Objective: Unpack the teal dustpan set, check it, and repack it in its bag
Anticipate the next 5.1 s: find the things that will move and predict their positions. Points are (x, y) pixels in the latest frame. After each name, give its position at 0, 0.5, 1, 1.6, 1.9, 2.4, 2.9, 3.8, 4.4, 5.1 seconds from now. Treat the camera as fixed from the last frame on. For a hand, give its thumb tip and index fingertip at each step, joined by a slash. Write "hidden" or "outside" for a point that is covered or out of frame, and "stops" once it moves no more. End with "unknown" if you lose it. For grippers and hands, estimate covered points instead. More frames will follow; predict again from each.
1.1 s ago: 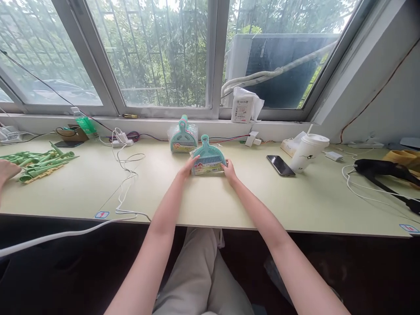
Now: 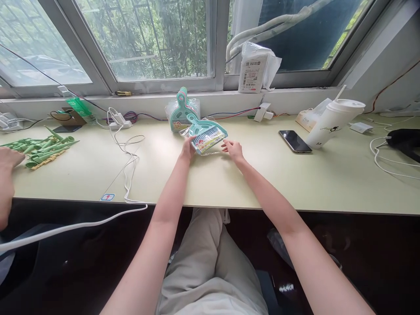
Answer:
teal dustpan: (207, 136) (217, 139) (216, 138) (227, 134) (226, 134) (216, 138) (212, 139) (223, 144) stops
teal hand brush with blue bristles: (206, 135) (215, 138) (214, 136) (224, 132) (224, 132) (214, 136) (210, 139) (219, 144) (225, 145) (225, 144)
colorful paper label card: (210, 142) (224, 143) (222, 142) (231, 137) (230, 136) (222, 142) (236, 137) (275, 147) stops
clear plastic bag: (206, 136) (212, 139) (203, 137) (171, 137) (168, 148) stops
left hand: (196, 136)/(196, 133) (203, 138)/(207, 137) (195, 135)/(192, 138) (153, 147)/(145, 147) (174, 130)/(169, 125) (206, 135)/(207, 139) (202, 135)/(203, 139) (210, 137)/(212, 143) (218, 136)/(222, 135) (217, 138)/(221, 134)
right hand: (224, 140)/(222, 145) (225, 143)/(231, 140) (225, 141)/(228, 135) (235, 139)/(238, 133) (233, 139)/(237, 133) (226, 145)/(225, 143) (239, 140)/(236, 140) (254, 136)/(251, 134) (231, 136)/(230, 139) (235, 135)/(231, 138)

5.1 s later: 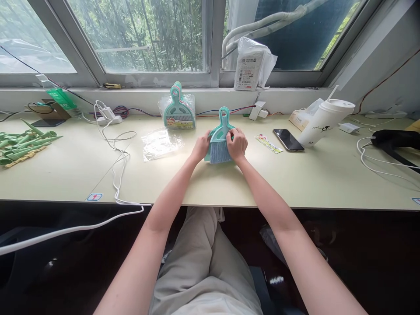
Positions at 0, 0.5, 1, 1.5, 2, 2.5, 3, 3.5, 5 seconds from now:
teal dustpan: (217, 144) (205, 138) (210, 150) (211, 151) (211, 151) (211, 151) (218, 153) (233, 153) (229, 150)
teal hand brush with blue bristles: (220, 142) (238, 136) (244, 151) (242, 152) (241, 152) (243, 151) (231, 151) (233, 150) (229, 148)
left hand: (212, 135)/(216, 131) (189, 133)/(194, 130) (197, 144)/(198, 145) (192, 133)/(194, 136) (198, 134)/(200, 134) (196, 143)/(196, 143) (208, 148)/(207, 150) (214, 146)/(218, 142) (208, 150)/(212, 151)
right hand: (230, 132)/(226, 135) (249, 124)/(241, 126) (248, 139)/(245, 142) (247, 137)/(244, 140) (237, 144)/(241, 142) (240, 144)/(242, 140) (227, 144)/(227, 139) (226, 148)/(224, 141) (222, 149)/(221, 145)

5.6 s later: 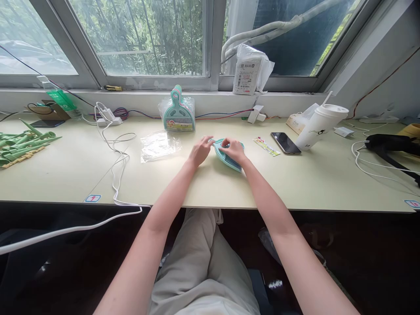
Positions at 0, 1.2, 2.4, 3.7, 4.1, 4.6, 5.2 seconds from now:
teal dustpan: (228, 154) (209, 140) (213, 138) (213, 135) (215, 134) (218, 135) (211, 141)
teal hand brush with blue bristles: (228, 152) (208, 140) (211, 137) (211, 133) (212, 133) (216, 134) (209, 140)
colorful paper label card: (266, 147) (234, 147) (216, 140) (219, 140) (222, 140) (224, 138) (217, 142)
clear plastic bag: (160, 147) (160, 147) (160, 147) (160, 147) (160, 147) (156, 147) (178, 125)
left hand: (209, 146)/(215, 143) (201, 140)/(200, 136) (210, 137)/(205, 135) (212, 143)/(204, 132) (214, 143)/(207, 132) (179, 140)/(174, 132) (177, 141)/(183, 137)
right hand: (221, 148)/(223, 147) (236, 145)/(235, 147) (211, 144)/(212, 135) (220, 139)/(220, 136) (221, 139)/(222, 138) (224, 140)/(226, 138) (219, 144)/(220, 140)

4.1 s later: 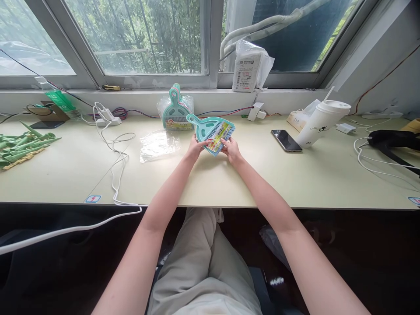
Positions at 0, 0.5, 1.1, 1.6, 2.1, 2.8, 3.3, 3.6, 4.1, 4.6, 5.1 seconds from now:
teal dustpan: (214, 133) (217, 134) (210, 140) (213, 138) (215, 131) (220, 125) stops
teal hand brush with blue bristles: (211, 131) (215, 132) (208, 139) (210, 137) (212, 129) (218, 124) stops
colorful paper label card: (220, 138) (223, 137) (216, 141) (217, 141) (221, 136) (223, 134) (221, 136) (222, 135) (227, 132) (223, 134) (223, 134)
clear plastic bag: (159, 146) (154, 147) (177, 124) (194, 127) (198, 120) (210, 119) (211, 119) (212, 118) stops
left hand: (213, 142)/(206, 130) (178, 139)/(173, 131) (176, 140)/(182, 136) (199, 140)/(207, 134) (197, 128)/(191, 125) (216, 136)/(216, 131) (212, 134)/(210, 129) unknown
right hand: (220, 138)/(221, 137) (224, 138)/(225, 136) (219, 142)/(219, 139) (218, 141)/(220, 138) (220, 136)/(223, 135) (224, 135)/(228, 135) stops

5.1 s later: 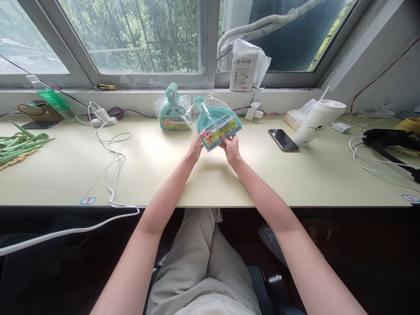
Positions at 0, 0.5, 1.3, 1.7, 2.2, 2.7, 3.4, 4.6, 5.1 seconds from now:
teal dustpan: (218, 125) (219, 125) (222, 127) (219, 124) (223, 121) (219, 123) (205, 134) (219, 123) (218, 123)
teal hand brush with blue bristles: (217, 123) (218, 123) (221, 125) (217, 122) (221, 119) (217, 121) (203, 131) (217, 121) (217, 121)
colorful paper label card: (220, 134) (221, 134) (221, 138) (220, 134) (225, 131) (222, 132) (211, 142) (220, 131) (220, 132)
clear plastic bag: (212, 118) (214, 120) (220, 123) (218, 122) (220, 120) (218, 124) (206, 134) (218, 125) (218, 125)
left hand: (206, 129)/(210, 128) (214, 138)/(211, 132) (217, 142)/(216, 133) (213, 140)/(210, 130) (219, 148)/(223, 144) (215, 140)/(219, 135) (194, 128)/(209, 130) (208, 137)/(205, 125) (207, 136)/(205, 125)
right hand: (221, 133)/(225, 132) (222, 135)/(226, 133) (236, 131)/(236, 132) (233, 128)/(231, 128) (228, 132)/(232, 127) (224, 133)/(227, 130) (215, 141)/(214, 136) (225, 134)/(226, 130) (225, 133)/(226, 131)

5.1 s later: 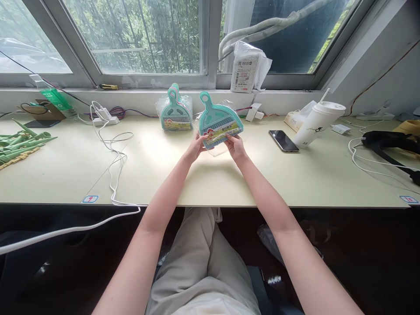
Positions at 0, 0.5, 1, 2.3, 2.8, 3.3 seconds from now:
teal dustpan: (219, 123) (218, 125) (218, 125) (201, 125) (202, 128) (206, 132)
teal hand brush with blue bristles: (218, 122) (217, 123) (217, 123) (200, 124) (201, 126) (205, 130)
colorful paper label card: (221, 132) (220, 132) (220, 133) (204, 131) (206, 134) (208, 138)
clear plastic bag: (219, 125) (218, 126) (218, 127) (201, 128) (202, 130) (206, 133)
left hand: (208, 137)/(207, 126) (208, 138)/(206, 126) (208, 137)/(206, 126) (194, 136)/(191, 128) (194, 137)/(193, 131) (197, 140)/(199, 136)
right hand: (226, 134)/(227, 131) (225, 134)/(227, 132) (226, 133)/(227, 131) (233, 139)/(231, 130) (226, 138)/(223, 127) (226, 135)/(224, 136)

